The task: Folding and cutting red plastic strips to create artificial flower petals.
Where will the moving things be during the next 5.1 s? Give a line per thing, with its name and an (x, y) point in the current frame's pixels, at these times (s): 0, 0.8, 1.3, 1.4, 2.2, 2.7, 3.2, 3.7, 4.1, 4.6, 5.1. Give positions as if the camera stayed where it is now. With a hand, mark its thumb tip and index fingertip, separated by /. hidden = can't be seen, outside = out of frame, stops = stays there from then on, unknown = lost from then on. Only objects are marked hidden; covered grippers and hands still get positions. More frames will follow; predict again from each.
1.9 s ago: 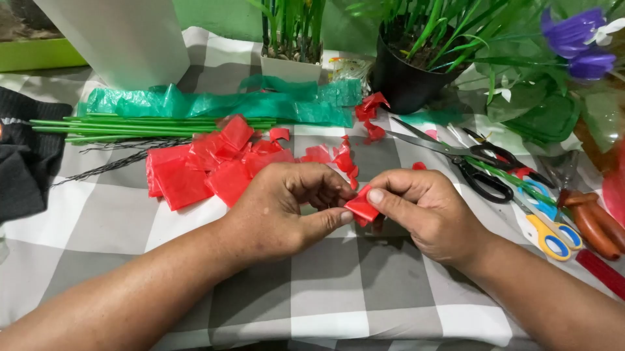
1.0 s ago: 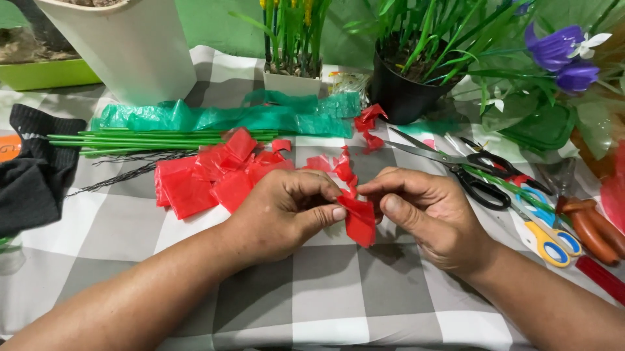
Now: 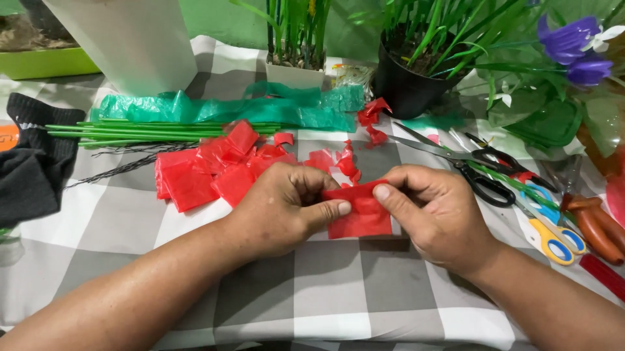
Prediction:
folded red plastic piece: (359, 212) (356, 206) (368, 183) (369, 184) (360, 193) (358, 193) (354, 194) (353, 197) (353, 197) (351, 209) (355, 186)
left hand: (350, 205)/(335, 220) (351, 206)/(322, 213) (333, 195)/(324, 194) (332, 189)/(327, 186) (344, 191)/(321, 218) (348, 198)/(325, 210) (344, 188)/(321, 215) (348, 204)/(331, 208) (348, 201)/(337, 207) (346, 196)/(334, 202) (342, 183)/(323, 189)
right hand: (378, 190)/(380, 206) (375, 185)/(390, 217) (389, 168)/(375, 179) (389, 169)/(372, 168) (380, 181)/(375, 181) (378, 184)/(377, 188) (374, 190)/(374, 192) (372, 195)/(369, 189) (364, 201)/(371, 207) (368, 198)/(357, 176) (370, 193)/(371, 195)

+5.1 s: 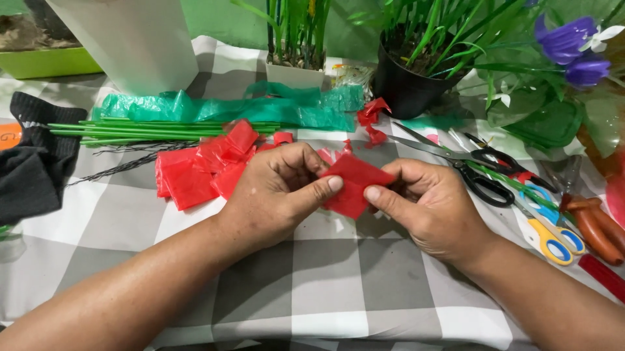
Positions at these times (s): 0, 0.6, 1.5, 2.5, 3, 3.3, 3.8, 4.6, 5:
folded red plastic piece: (353, 185) (355, 200) (357, 207) (364, 196) (360, 209) (362, 218) (361, 218) (360, 210) (358, 205)
left hand: (340, 182)/(322, 188) (344, 192)/(341, 189) (348, 212)/(341, 205) (351, 201)/(341, 207) (351, 209)/(340, 209) (349, 215)/(346, 210) (349, 212)/(346, 203) (348, 207)/(340, 200) (345, 206)/(342, 206)
right hand: (368, 193)/(369, 194) (364, 208)/(362, 180) (388, 208)/(368, 209) (358, 217)/(361, 193) (360, 212)/(357, 206) (364, 216)/(359, 204) (372, 220)/(359, 228) (385, 204)/(362, 172) (359, 209)/(356, 206)

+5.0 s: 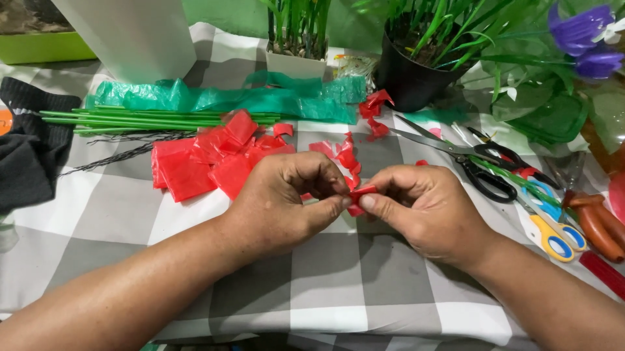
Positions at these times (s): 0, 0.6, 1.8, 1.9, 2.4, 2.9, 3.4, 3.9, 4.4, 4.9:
folded red plastic piece: (360, 198) (364, 199) (358, 206) (358, 206) (361, 212) (366, 208) (367, 205) (364, 208) (366, 195) (365, 197)
left hand: (347, 199)/(344, 199) (348, 202)/(347, 197) (345, 211)/(340, 207) (341, 208)/(335, 208) (352, 209)/(344, 206) (353, 214)/(341, 204) (352, 214)/(340, 203) (349, 209)/(340, 212) (351, 204)/(338, 202) (351, 206)/(346, 188)
right hand: (361, 202)/(358, 199) (360, 206)/(357, 196) (371, 209)/(372, 219) (371, 210)/(371, 219) (374, 215)/(371, 228) (371, 203)/(361, 190) (371, 203)/(364, 187) (363, 197)/(353, 196) (363, 211)/(350, 180) (364, 207)/(359, 194)

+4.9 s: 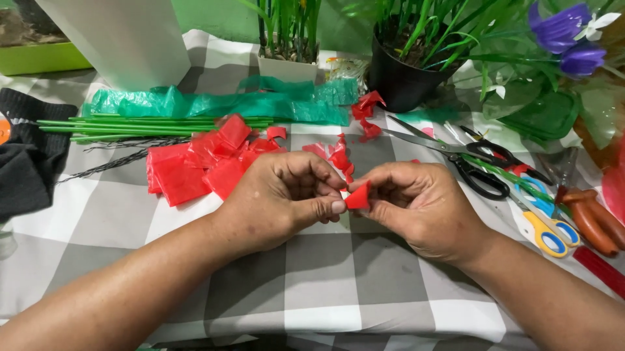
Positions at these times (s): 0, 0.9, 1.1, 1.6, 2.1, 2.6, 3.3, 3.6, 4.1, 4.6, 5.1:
folded red plastic piece: (357, 198) (356, 209) (357, 207) (353, 200) (353, 196) (357, 194) (347, 188) (349, 187) (350, 188) (354, 189) (372, 161)
left hand: (344, 208)/(339, 190) (347, 210)/(343, 209) (349, 222)/(347, 202) (348, 216)/(341, 196) (351, 217)/(337, 198) (347, 218)/(341, 194) (343, 199)/(324, 181) (348, 201)/(336, 209) (350, 209)/(339, 204) (349, 208)/(340, 215) (374, 174)/(366, 180)
right hand: (357, 207)/(351, 195) (363, 206)/(371, 192) (366, 206)/(374, 195) (362, 207)/(371, 192) (353, 207)/(365, 191) (359, 203)/(389, 191) (351, 199)/(349, 197) (354, 199)/(357, 206) (357, 197)/(360, 203) (359, 200)/(364, 208) (373, 173)/(367, 177)

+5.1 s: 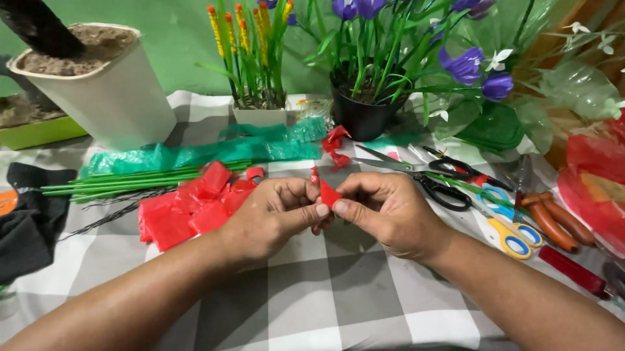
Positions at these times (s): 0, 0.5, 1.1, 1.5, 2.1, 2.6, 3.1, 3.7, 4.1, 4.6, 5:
folded red plastic piece: (328, 195) (327, 202) (290, 176) (283, 170) (284, 175) (283, 172) (296, 191) (305, 194) (287, 181) (277, 167) (283, 169)
large black-handled scissors: (418, 173) (418, 173) (412, 170) (412, 168) (411, 168) (407, 140) (362, 159) (339, 186) (320, 189) (308, 180) (329, 164)
left hand: (333, 206)/(329, 211) (329, 215)/(327, 218) (292, 188)/(291, 201) (286, 181)/(286, 191) (288, 187)/(290, 201) (287, 183)/(285, 193) (300, 204)/(295, 215) (306, 208)/(311, 208) (291, 196)/(294, 202) (282, 178)/(285, 185) (287, 183)/(285, 193)
right hand: (326, 206)/(323, 209) (330, 210)/(335, 215) (438, 202)/(434, 185) (436, 198)/(433, 183) (422, 181)/(427, 165) (421, 159)/(420, 158) (361, 191)/(352, 190) (340, 212)/(350, 208) (329, 220)/(312, 202) (341, 234)/(309, 203) (343, 221)/(335, 170)

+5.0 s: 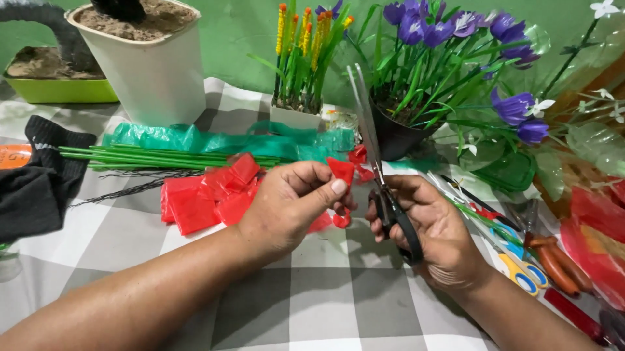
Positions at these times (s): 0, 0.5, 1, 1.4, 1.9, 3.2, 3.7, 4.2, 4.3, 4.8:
folded red plastic piece: (341, 172) (318, 147) (313, 144) (316, 148) (319, 151) (319, 149) (320, 150) (316, 149) (315, 150) (311, 148)
large black-handled scissors: (378, 175) (364, 184) (353, 192) (354, 192) (354, 193) (352, 194) (349, 191) stops
left hand: (343, 186)/(338, 195) (323, 158)/(321, 170) (321, 156)/(321, 169) (325, 160)/(323, 170) (326, 163)/(326, 173) (326, 162)/(325, 172) (325, 166)/(329, 175) (321, 164)/(327, 170) (320, 163)/(328, 166) (321, 159)/(323, 171)
right hand: (394, 232)/(383, 182) (391, 242)/(372, 192) (377, 246)/(364, 201) (377, 243)/(363, 203) (378, 244)/(363, 204) (376, 243)/(362, 199) (365, 248)/(368, 199) (362, 245)/(367, 198) stops

